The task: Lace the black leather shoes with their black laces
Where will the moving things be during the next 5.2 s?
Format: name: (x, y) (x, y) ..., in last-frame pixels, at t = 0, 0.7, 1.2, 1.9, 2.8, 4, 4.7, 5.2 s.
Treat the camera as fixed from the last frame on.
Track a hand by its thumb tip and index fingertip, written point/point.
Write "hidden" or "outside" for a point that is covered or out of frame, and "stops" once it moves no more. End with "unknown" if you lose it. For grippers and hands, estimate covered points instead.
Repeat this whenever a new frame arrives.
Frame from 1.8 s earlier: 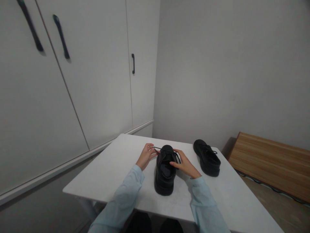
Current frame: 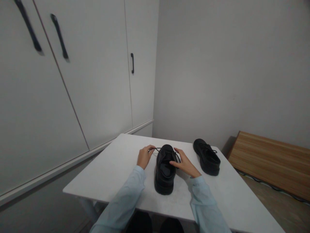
black shoelace: (160, 151) (159, 150) (158, 148) (166, 156) (180, 153) (177, 156) stops
left hand: (155, 150)/(157, 149) (152, 148)/(152, 144) (152, 145)/(150, 141) (162, 159)/(163, 155) (159, 149)/(159, 148) (162, 152)/(161, 153) (162, 151)/(161, 153) (160, 150)/(159, 152)
right hand: (171, 162)/(173, 148) (171, 161)/(173, 148) (171, 162)/(173, 148) (168, 160)/(165, 152) (186, 149)/(186, 146) (175, 155)/(175, 148) (171, 161)/(172, 152) (172, 160)/(173, 151)

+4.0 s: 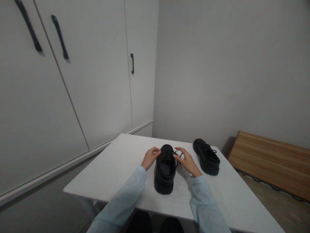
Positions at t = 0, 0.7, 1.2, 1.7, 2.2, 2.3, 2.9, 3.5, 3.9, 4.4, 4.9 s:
black shoelace: (177, 156) (177, 157) (176, 157) (169, 154) (162, 150) (161, 150) (158, 152) (160, 152) (160, 152) (158, 152) (156, 147)
left hand: (162, 152)/(161, 153) (162, 151)/(161, 153) (160, 150)/(159, 151) (159, 148)/(157, 150) (153, 144)/(152, 146) (153, 143)/(153, 146) (153, 143)/(152, 146) (161, 151)/(159, 152) (160, 153)/(159, 153) (157, 152)/(158, 154) (154, 146)/(155, 147)
right hand: (174, 155)/(174, 148) (171, 160)/(172, 151) stops

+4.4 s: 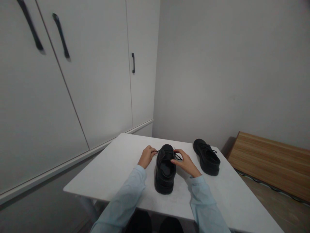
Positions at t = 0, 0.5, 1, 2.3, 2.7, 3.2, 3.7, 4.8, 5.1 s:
black shoelace: (158, 151) (157, 147) (154, 145) (157, 152) (155, 149) (150, 145) (145, 145) (138, 143) (145, 144)
left hand: (157, 152)/(159, 153) (154, 146)/(155, 147) (152, 143)/(152, 146) (161, 154)/(162, 152) (157, 150)/(158, 151) (150, 146)/(149, 149) (143, 143)/(145, 144) (132, 138)/(134, 140) (142, 139)/(142, 141)

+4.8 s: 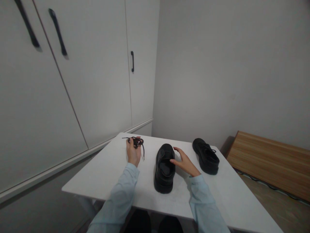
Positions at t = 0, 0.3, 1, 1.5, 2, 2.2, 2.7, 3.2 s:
black shoelace: (137, 142) (144, 144) (154, 151) (152, 157) (149, 162) (150, 162) (143, 155) (140, 143)
left hand: (131, 138)/(133, 139) (141, 138)/(141, 140) (156, 152)/(159, 153) (154, 162)/(156, 160) (149, 166)/(149, 158) (149, 170)/(150, 161) (140, 154)/(142, 156) (138, 143)/(139, 144)

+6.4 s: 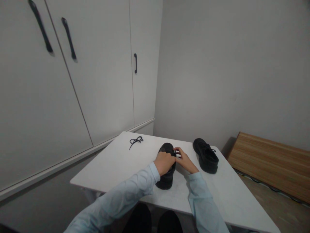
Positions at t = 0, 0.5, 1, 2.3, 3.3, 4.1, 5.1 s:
black leather shoe: (165, 168) (166, 170) (167, 169) (167, 168) (166, 157) (164, 169) (164, 169)
gray insole: hidden (167, 165) (167, 167) (167, 169) (169, 186) (173, 187) (160, 160)
left hand: (171, 163)/(172, 162) (171, 165)/(170, 160) (171, 168)/(170, 163) (170, 173)/(173, 172) (171, 209)/(177, 204) outside/(182, 216) (158, 154)/(158, 143)
right hand: (173, 158)/(173, 151) (173, 157)/(173, 150) (172, 157)/(172, 150) (172, 156)/(173, 150) (175, 156)/(172, 152) (180, 159)/(179, 157) (179, 150)/(178, 145)

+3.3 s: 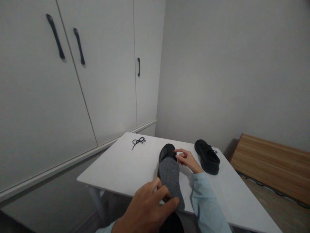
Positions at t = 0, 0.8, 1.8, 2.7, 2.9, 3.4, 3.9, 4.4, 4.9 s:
black leather shoe: (168, 154) (166, 164) stops
gray insole: (170, 182) (174, 184) (162, 159) (138, 143) stops
left hand: (173, 203)/(178, 199) outside/(183, 211) (160, 154)/(160, 143) (135, 143)/(134, 141) (135, 143)/(133, 140) (158, 144)/(158, 141) (174, 183)/(176, 167) (169, 182)/(176, 169) (166, 174)/(172, 162)
right hand: (176, 155)/(174, 152) (182, 159)/(181, 157) (181, 150)/(180, 146) (177, 152)/(175, 152) (177, 152)/(175, 151) (177, 152)/(175, 152) (177, 152)/(175, 152) (178, 155)/(176, 154) (181, 158)/(176, 156)

